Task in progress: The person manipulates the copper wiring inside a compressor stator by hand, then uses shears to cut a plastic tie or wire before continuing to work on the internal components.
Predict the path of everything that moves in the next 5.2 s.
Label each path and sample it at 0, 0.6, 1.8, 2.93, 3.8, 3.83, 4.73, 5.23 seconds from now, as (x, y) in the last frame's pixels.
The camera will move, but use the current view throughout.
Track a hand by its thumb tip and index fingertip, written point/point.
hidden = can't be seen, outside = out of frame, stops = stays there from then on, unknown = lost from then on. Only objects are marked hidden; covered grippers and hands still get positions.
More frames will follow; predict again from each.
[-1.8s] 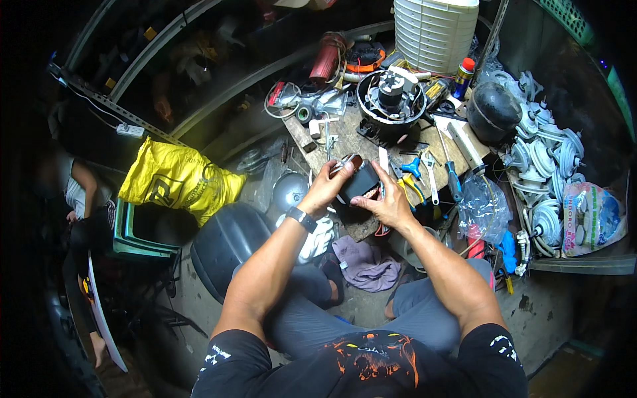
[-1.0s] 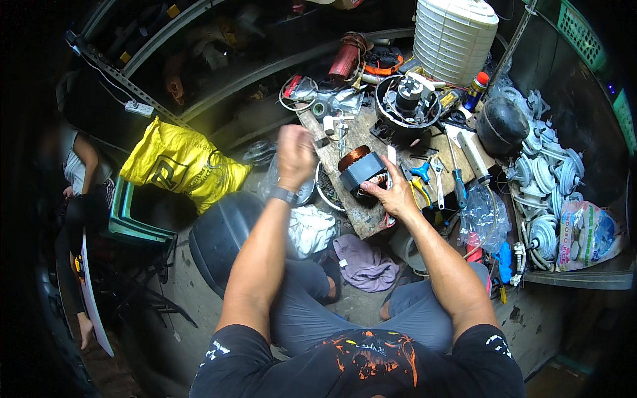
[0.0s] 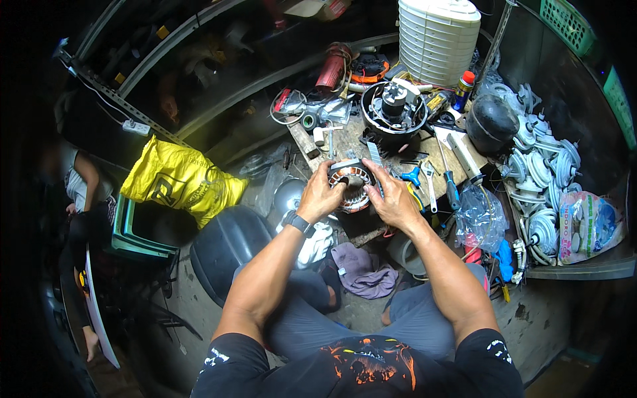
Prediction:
metal cutter with red handle end: (378, 169) (389, 181) (382, 197) (380, 202) (410, 190) (411, 188) (393, 171) (401, 182)
left hand: (341, 183)/(331, 162) (347, 182)/(329, 173) (368, 183)/(361, 185) (366, 184)/(359, 181) (365, 187)/(370, 180) (364, 186)/(370, 179) (369, 178)/(361, 180) (301, 189)/(299, 170)
right hand: (368, 188)/(367, 159) (379, 186)/(383, 153) (383, 209)/(386, 186) (380, 212)/(382, 189) (407, 200)/(405, 182) (409, 198)/(409, 180) (378, 185)/(382, 181) (390, 192)/(392, 180)

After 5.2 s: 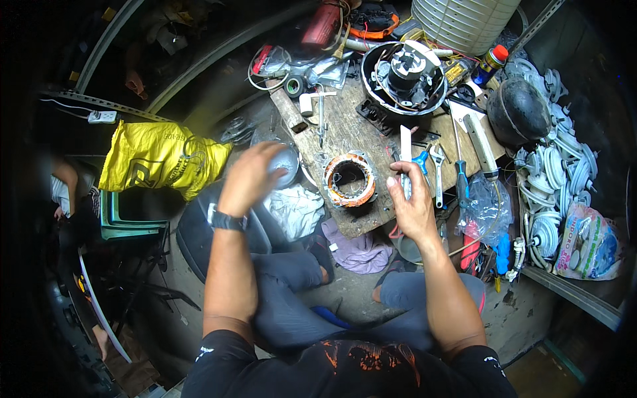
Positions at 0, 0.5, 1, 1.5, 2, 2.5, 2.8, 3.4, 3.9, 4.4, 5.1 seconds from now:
copper-wound compressor stator: (349, 183) (357, 174) (351, 174) (353, 173) (361, 172) (361, 174) (360, 176) (355, 181) (361, 178) stops
metal cutter with red handle end: (406, 171) (399, 204) (370, 205) (364, 203) (371, 203) (371, 202) (375, 205) (382, 210) (385, 204) (386, 191) (367, 189)
left hand: (285, 172)/(282, 147) (358, 180)/(352, 175) (343, 164)/(339, 164) (345, 162)/(342, 161) (358, 166)/(350, 169) (359, 169)/(352, 171) (361, 171)/(353, 170) (304, 164)/(296, 148) (347, 168)/(345, 167) (343, 186)/(331, 177) (344, 184)/(335, 179)
right hand: (392, 182)/(395, 166) (387, 218)/(400, 185) (369, 220)/(379, 189) (362, 213)/(371, 189) (362, 212)/(381, 194) (363, 211)/(382, 191) (364, 222)/(381, 198) (381, 227)/(390, 201) (390, 223)/(389, 199) (388, 208)/(390, 181) (380, 216)/(370, 186)

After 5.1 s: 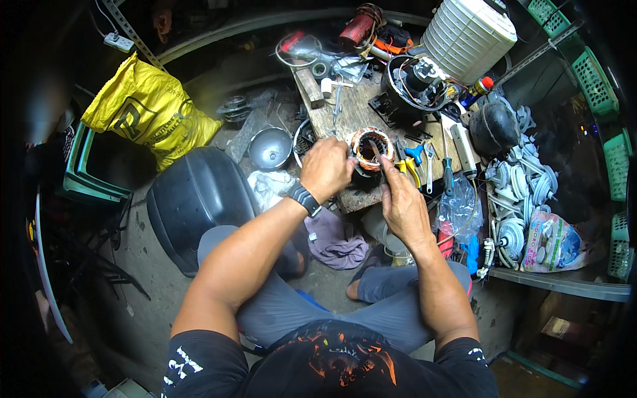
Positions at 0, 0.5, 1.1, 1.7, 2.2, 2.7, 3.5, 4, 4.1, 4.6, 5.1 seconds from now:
metal cutter with red handle end: (380, 160) (368, 162) (366, 165) (373, 159) (397, 161) (371, 162) (371, 160) (367, 159) (365, 154) (372, 161) (371, 159)
left hand: (353, 159)/(343, 155) (355, 159)/(350, 157) (359, 163)/(349, 161) (356, 143)/(350, 138) (352, 136)/(348, 133) (357, 157)/(353, 152) (355, 158)/(350, 154) (357, 160)/(350, 158) (358, 161)/(351, 157) (360, 162)/(350, 152) (358, 156)/(352, 151)
right hand: (387, 187)/(385, 156) (381, 189)/(374, 161) (382, 193)/(373, 164) (377, 175)/(379, 144) (379, 165)/(405, 151) (374, 179)/(376, 149) (381, 188)/(376, 160) (381, 190)/(372, 159) (380, 187)/(370, 156) (383, 193)/(374, 164) (381, 193)/(375, 163)

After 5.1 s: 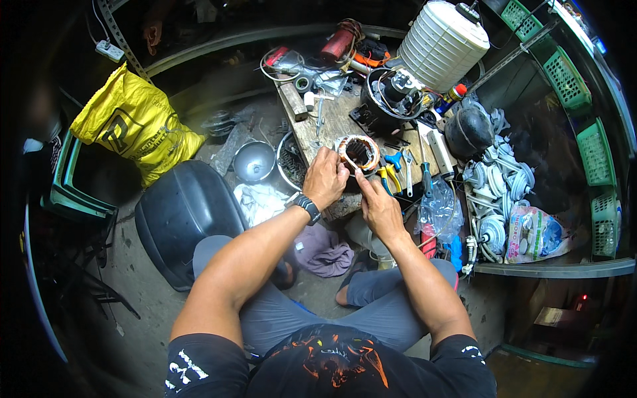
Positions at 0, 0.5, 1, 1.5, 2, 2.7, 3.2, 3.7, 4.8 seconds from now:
metal cutter with red handle end: (354, 168) (355, 168) (348, 162) (365, 162) (383, 158) (350, 166) (345, 158) (349, 163) (352, 168)
left hand: (342, 166)/(337, 162) (342, 167)/(335, 157) (342, 165)/(334, 152) (278, 137)/(271, 124) (350, 172)/(336, 146) (344, 169)/(333, 139) (344, 167)/(332, 138) (340, 165)/(329, 141) (337, 164)/(331, 143)
right hand: (366, 199)/(359, 172) (364, 194)/(361, 167) (360, 191)/(354, 164) (366, 174)/(374, 148) (371, 170)/(384, 139) (366, 195)/(354, 168) (362, 188)/(349, 159) (365, 195)/(353, 166) (368, 199)/(356, 169)

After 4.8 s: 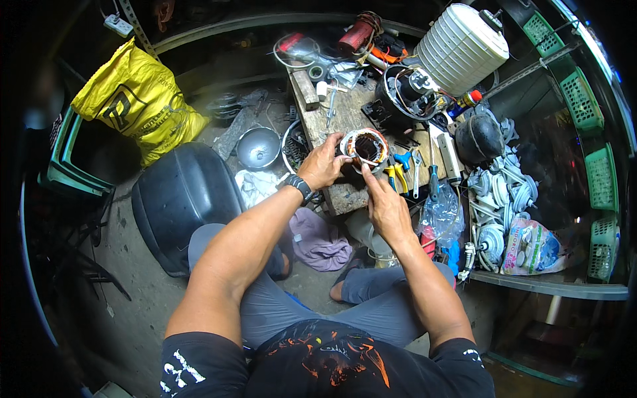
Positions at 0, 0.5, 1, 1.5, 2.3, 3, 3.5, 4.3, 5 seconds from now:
metal cutter with red handle end: (361, 163) (356, 156) (359, 158) (361, 159) (358, 161) (360, 154) (356, 150) (353, 144) (354, 143)
left hand: (345, 157)/(340, 135) (342, 156)/(340, 137) (346, 157)/(341, 145) (347, 157)/(351, 145) (327, 139)/(322, 138) (346, 147)/(342, 143) (347, 146)/(341, 141) (342, 142)/(337, 137) (351, 143)/(342, 139)
right hand: (374, 196)/(365, 165) (370, 188)/(360, 158) (367, 190)/(364, 160) (369, 190)/(365, 160) (367, 196)/(365, 165) (363, 186)/(365, 156) (359, 182)/(361, 150) (362, 179)/(359, 148) (359, 176)/(360, 145)

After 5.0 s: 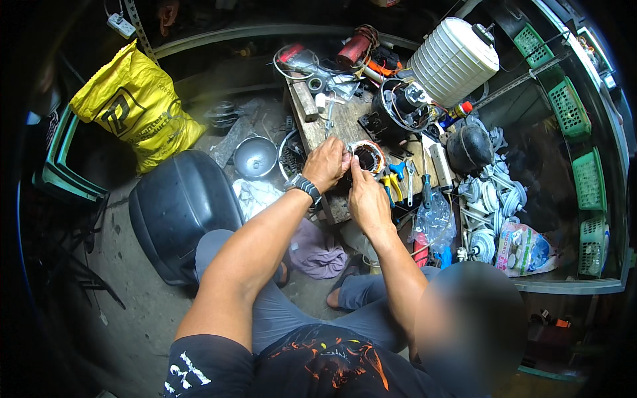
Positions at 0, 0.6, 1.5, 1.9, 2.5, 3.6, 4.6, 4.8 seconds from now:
metal cutter with red handle end: (352, 155) (363, 167) (371, 167) (360, 165) (356, 165) (391, 177) (364, 176) (362, 178)
left hand: (349, 155)/(341, 151) (337, 147)/(331, 145) (356, 177)/(343, 153) (348, 163)/(346, 160) (349, 161)/(344, 155) (351, 176)/(343, 168) (359, 177)/(353, 173) (358, 177)/(354, 173)
right hand: (357, 186)/(358, 157) (367, 191)/(370, 162) (375, 192)/(379, 160) (368, 192)/(365, 165) (363, 194)/(362, 165) (379, 180)/(398, 161) (375, 200)/(370, 173) (373, 204)/(366, 177)

